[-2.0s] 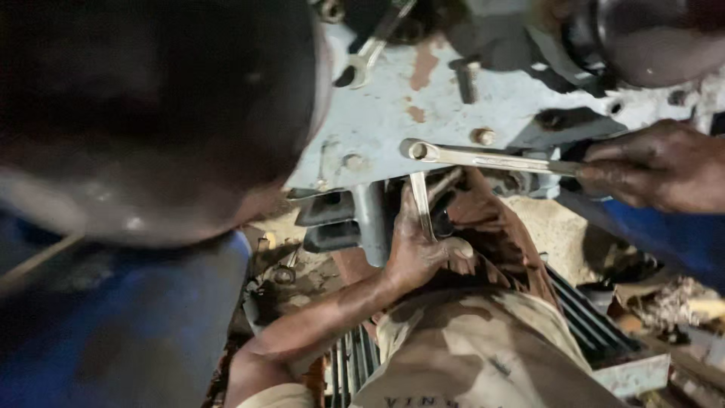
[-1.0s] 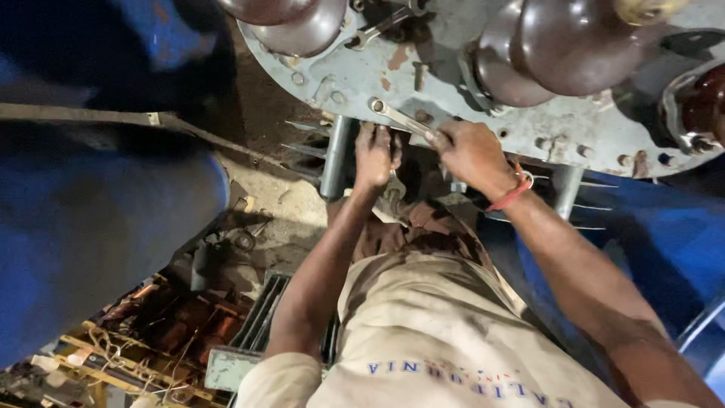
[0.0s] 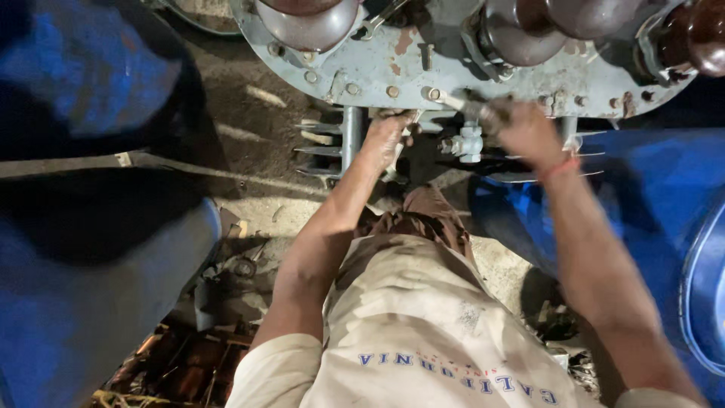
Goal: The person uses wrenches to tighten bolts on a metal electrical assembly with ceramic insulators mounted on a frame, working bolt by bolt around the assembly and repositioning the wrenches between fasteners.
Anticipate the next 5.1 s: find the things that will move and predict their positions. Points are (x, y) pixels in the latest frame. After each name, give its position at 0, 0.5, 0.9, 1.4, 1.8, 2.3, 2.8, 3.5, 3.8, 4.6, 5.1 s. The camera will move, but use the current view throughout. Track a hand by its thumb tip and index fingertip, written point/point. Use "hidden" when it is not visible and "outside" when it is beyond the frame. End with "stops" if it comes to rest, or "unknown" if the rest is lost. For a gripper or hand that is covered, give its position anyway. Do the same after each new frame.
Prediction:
long double-ended ring spanner: (496, 118) (474, 128) (494, 128) (553, 125) (492, 124) (480, 132) (469, 129) (443, 122) (436, 122) (458, 112) (498, 86)
short open-ended wrench: (401, 145) (402, 145) (417, 150) (451, 124) (450, 121) (448, 133) (434, 123) (410, 118) (403, 119) (383, 112) (451, 89)
left hand: (417, 112)/(421, 106) (417, 109)/(419, 93) (421, 107)/(426, 108) (455, 90)/(457, 88) (453, 88)/(454, 84) (444, 96)/(446, 96) (436, 85)/(437, 86) (412, 83)/(409, 86) (407, 78)/(405, 83) (390, 99)/(390, 93) (464, 60)/(465, 52)
right hand: (484, 117)/(484, 111) (465, 121)/(462, 135) (487, 115)/(473, 135) (545, 129)/(522, 143) (497, 122)/(500, 132) (480, 127)/(482, 147) (469, 126)/(471, 142) (440, 115)/(441, 131) (434, 117)/(434, 126) (453, 112)/(461, 110) (483, 70)/(477, 77)

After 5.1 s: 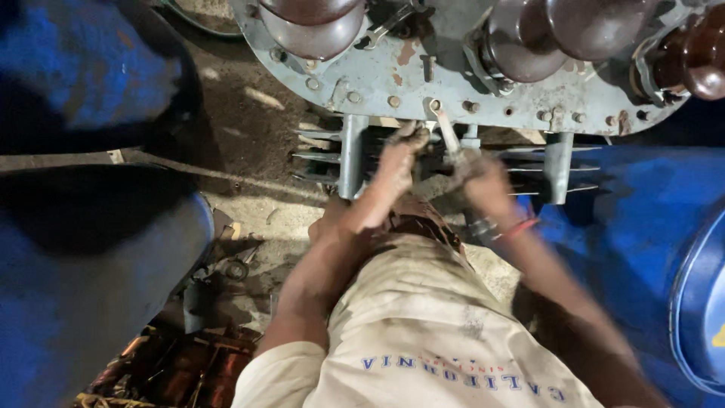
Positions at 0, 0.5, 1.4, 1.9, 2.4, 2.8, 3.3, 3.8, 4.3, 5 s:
long double-ended ring spanner: (459, 162) (527, 135) (504, 136) (441, 174) (498, 130) (447, 173) (464, 136) (457, 127) (448, 131) (446, 122)
short open-ended wrench: (415, 153) (412, 162) (390, 158) (429, 171) (393, 170) (424, 163) (419, 148) (402, 147) (405, 145) (403, 135)
left hand: (427, 126)/(430, 116) (431, 129)/(433, 124) (417, 124)/(418, 121) (422, 123)/(423, 114) (403, 125)/(411, 128) (421, 120)/(425, 121) (406, 107)/(408, 105) (384, 102)/(392, 106) (386, 103)/(391, 105) (391, 96)/(395, 95)
right hand: (442, 146)/(438, 150) (503, 127)/(510, 130) (483, 125)/(484, 126) (441, 157)/(431, 176) (482, 117)/(484, 128) (442, 159)/(436, 178) (460, 128)/(462, 124) (447, 122)/(452, 125) (442, 128)/(444, 131) (441, 119)/(447, 129)

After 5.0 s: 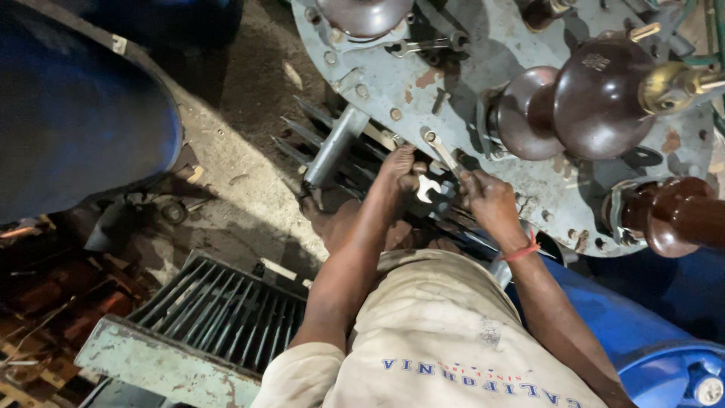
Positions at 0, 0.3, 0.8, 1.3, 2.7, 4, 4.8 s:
long double-ended ring spanner: (467, 181) (457, 173) (453, 168) (449, 165) (439, 183) (434, 190) (422, 192)
short open-ended wrench: (417, 173) (410, 164) (399, 163) (403, 160) (389, 178) (389, 185) (366, 189)
left hand: (425, 130)/(428, 131) (417, 125)/(422, 125) (405, 121)/(413, 119) (403, 121)/(411, 127) (398, 142)/(403, 142) (395, 148)/(401, 153) (380, 153)/(385, 153)
right hand: (465, 176)/(464, 189) (458, 168)/(458, 182) (449, 163)/(451, 178) (447, 160)/(449, 174) (438, 177)/(439, 190) (432, 185)/(433, 195) (419, 190)/(422, 198)

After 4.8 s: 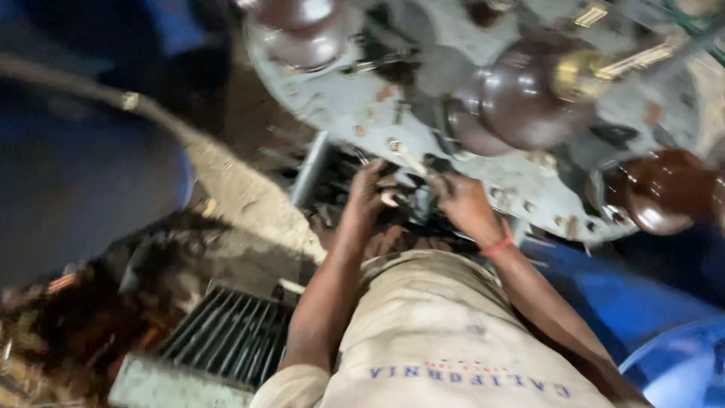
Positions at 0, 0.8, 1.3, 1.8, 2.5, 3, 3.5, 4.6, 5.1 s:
long double-ended ring spanner: (436, 181) (423, 206) (424, 209) (423, 178) (343, 217) (296, 200) (296, 201) (302, 181) (296, 186)
short open-ended wrench: (381, 187) (356, 194) (355, 197) (335, 214) (330, 205) (286, 183) (291, 186) (291, 181) (286, 185)
small hex nut: hidden hidden hidden (361, 194) hidden hidden (425, 258) hidden hidden
left hand: (390, 150)/(395, 149) (365, 157)/(374, 158) (366, 152)/(372, 152) (347, 203)/(353, 198) (340, 170)/(349, 190) (307, 157)/(309, 178) (324, 167)/(316, 186) (351, 187)/(332, 187) (346, 190)/(325, 191)
right hand: (432, 179)/(437, 187) (410, 197)/(417, 200) (412, 197)/(413, 193) (421, 192)/(426, 175) (502, 190)/(501, 182) (529, 154)/(537, 145) (432, 263)/(430, 247) (356, 192)/(347, 177) (345, 188)/(336, 179)

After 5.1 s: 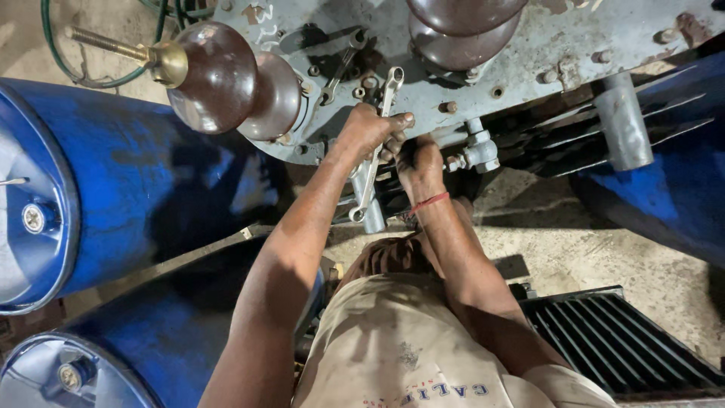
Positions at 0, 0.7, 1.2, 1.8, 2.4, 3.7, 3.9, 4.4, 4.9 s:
long double-ended ring spanner: (376, 145) (374, 157) (371, 158) (376, 162) (372, 158) (372, 150) stops
short open-ended wrench: (369, 150) (370, 161) (365, 161) (368, 166) (366, 159) (367, 152) stops
left hand: (411, 118)/(398, 133) (407, 130)/(397, 144) (405, 130)/(398, 141) (407, 135)/(395, 150) (404, 130)/(396, 137) (403, 120)/(395, 135) stops
right hand: (412, 122)/(401, 120) (536, 62)/(537, 53) outside (407, 164)/(395, 154) (414, 130)/(399, 122) (410, 122)/(398, 117) (410, 123)/(399, 119) (400, 117)/(394, 118) (406, 122)/(395, 118)

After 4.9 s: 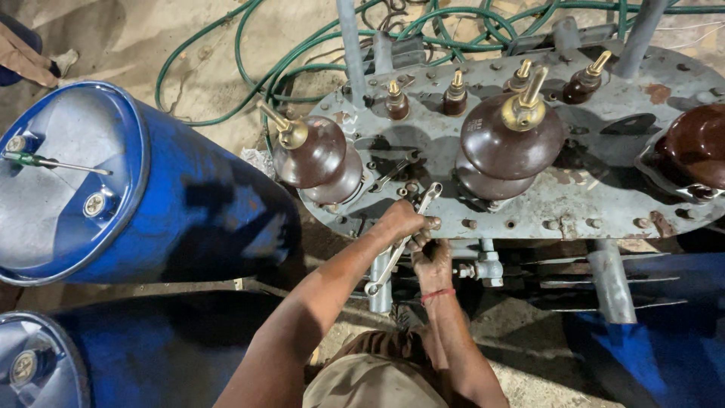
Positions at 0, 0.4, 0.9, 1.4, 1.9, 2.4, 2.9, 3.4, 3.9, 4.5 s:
long double-ended ring spanner: (404, 239) (404, 239) (405, 239) (403, 242) (383, 250) (385, 248) (391, 248) (397, 248) stops
short open-ended wrench: (400, 239) (400, 239) (402, 242) (399, 244) (376, 252) (379, 248) (384, 249) (390, 249) stops
left hand: (439, 221)/(427, 233) (438, 223)/(429, 232) (439, 223)/(430, 229) (435, 227)/(417, 232) (417, 234)/(406, 241) (422, 230)/(409, 242) (426, 230)/(417, 237) (431, 231)/(420, 240) stops
right hand: (443, 226)/(436, 220) (441, 227)/(434, 219) (440, 222)/(433, 214) (441, 222)/(430, 221) (425, 236)/(415, 229) (418, 239)/(412, 231) (440, 236)/(418, 235) (441, 234)/(428, 225) stops

